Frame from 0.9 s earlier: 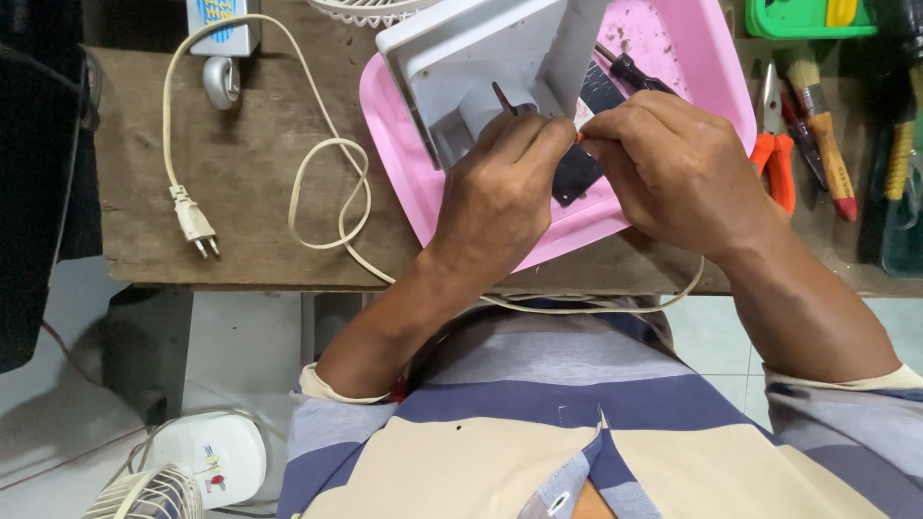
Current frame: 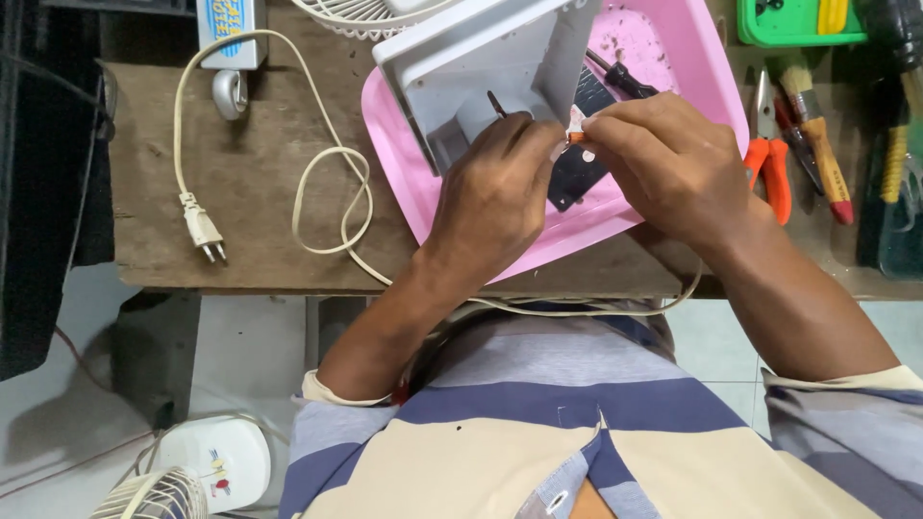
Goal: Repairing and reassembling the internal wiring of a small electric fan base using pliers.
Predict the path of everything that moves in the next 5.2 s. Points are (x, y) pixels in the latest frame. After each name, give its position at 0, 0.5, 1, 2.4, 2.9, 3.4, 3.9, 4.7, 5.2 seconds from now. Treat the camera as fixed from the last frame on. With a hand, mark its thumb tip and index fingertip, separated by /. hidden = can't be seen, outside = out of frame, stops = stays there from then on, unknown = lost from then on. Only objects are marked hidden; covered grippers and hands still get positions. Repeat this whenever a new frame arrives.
thin fan wires with orange tip: (574, 137) (571, 140) (569, 147) (529, 162) (517, 149) (519, 146) (522, 144) (533, 147) (532, 145)
left hand: (545, 147)/(558, 142) (543, 148)/(559, 149) (543, 150)/(562, 150) (512, 171)/(535, 136) (508, 171)/(514, 148) (510, 169)/(517, 149) (514, 166)/(520, 149) (521, 162)/(533, 133) (519, 160)/(526, 149)
right hand: (589, 131)/(592, 127) (598, 130)/(583, 137) (584, 150)/(579, 140) (531, 187)/(535, 159) (528, 168)/(522, 155) (532, 161)/(524, 154) (536, 159)/(535, 150) (539, 168)/(539, 161) (540, 159)/(542, 155)

